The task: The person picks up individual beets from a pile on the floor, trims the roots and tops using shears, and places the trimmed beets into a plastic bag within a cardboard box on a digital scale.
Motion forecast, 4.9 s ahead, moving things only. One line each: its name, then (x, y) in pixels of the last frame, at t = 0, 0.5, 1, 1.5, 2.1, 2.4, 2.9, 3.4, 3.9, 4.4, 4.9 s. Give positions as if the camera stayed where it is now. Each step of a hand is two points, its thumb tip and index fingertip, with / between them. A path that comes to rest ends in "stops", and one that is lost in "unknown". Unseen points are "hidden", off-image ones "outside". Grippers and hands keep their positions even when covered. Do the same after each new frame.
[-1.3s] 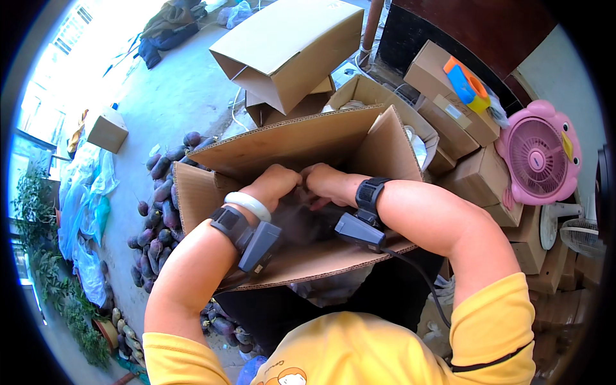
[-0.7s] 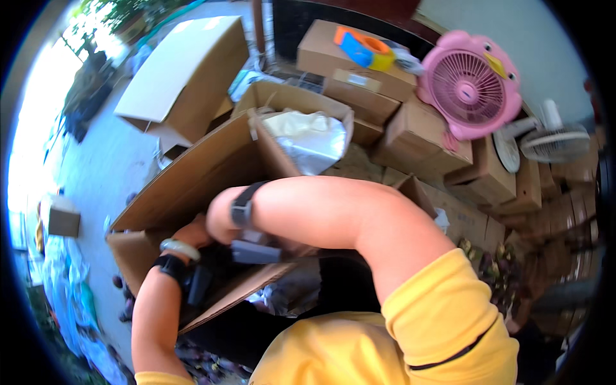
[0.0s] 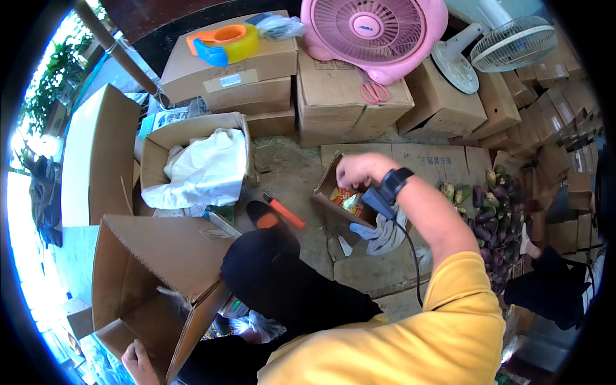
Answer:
large open cardboard box: (159, 294) (159, 294) (159, 294) (159, 294) (159, 294) (159, 294) (159, 294) (161, 280) (159, 281) (154, 289) (147, 298)
red and yellow card: hidden hidden hidden (338, 194) (352, 185) (288, 177) (145, 377) (145, 377) (145, 377) (145, 377) hidden
left hand: (144, 348)/(144, 343) (136, 347)/(123, 338) (136, 347)/(125, 339) (136, 347)/(128, 341) (137, 348)/(127, 337) (129, 354)/(125, 333) (113, 371)/(116, 361) (127, 350)/(125, 339) (154, 382)/(130, 369) (185, 373)/(183, 375) (197, 368)/(187, 373)
right hand: (340, 188)/(346, 187) (342, 211)/(339, 195) (332, 202)/(336, 197) (343, 196)/(341, 195) (355, 170)/(358, 171) (321, 132)/(321, 143) (133, 285)/(121, 263) (174, 266)/(177, 236) (179, 250)/(177, 221) (122, 206)/(112, 204) (116, 253)/(111, 206)

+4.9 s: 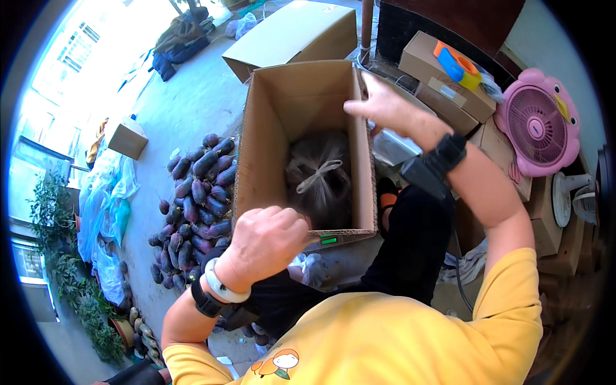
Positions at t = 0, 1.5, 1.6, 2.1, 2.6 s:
large open cardboard box: (305, 154) (318, 131) (318, 131) (318, 131) (306, 141)
left hand: (302, 239)/(290, 235) (112, 211)/(126, 170) (101, 231)/(103, 194) (209, 173)/(195, 156) (316, 218)/(311, 215)
right hand: (344, 102)/(354, 77) (156, 162)/(168, 163) (154, 161)/(169, 172) (175, 127)/(186, 126) (316, 73)/(289, 61)

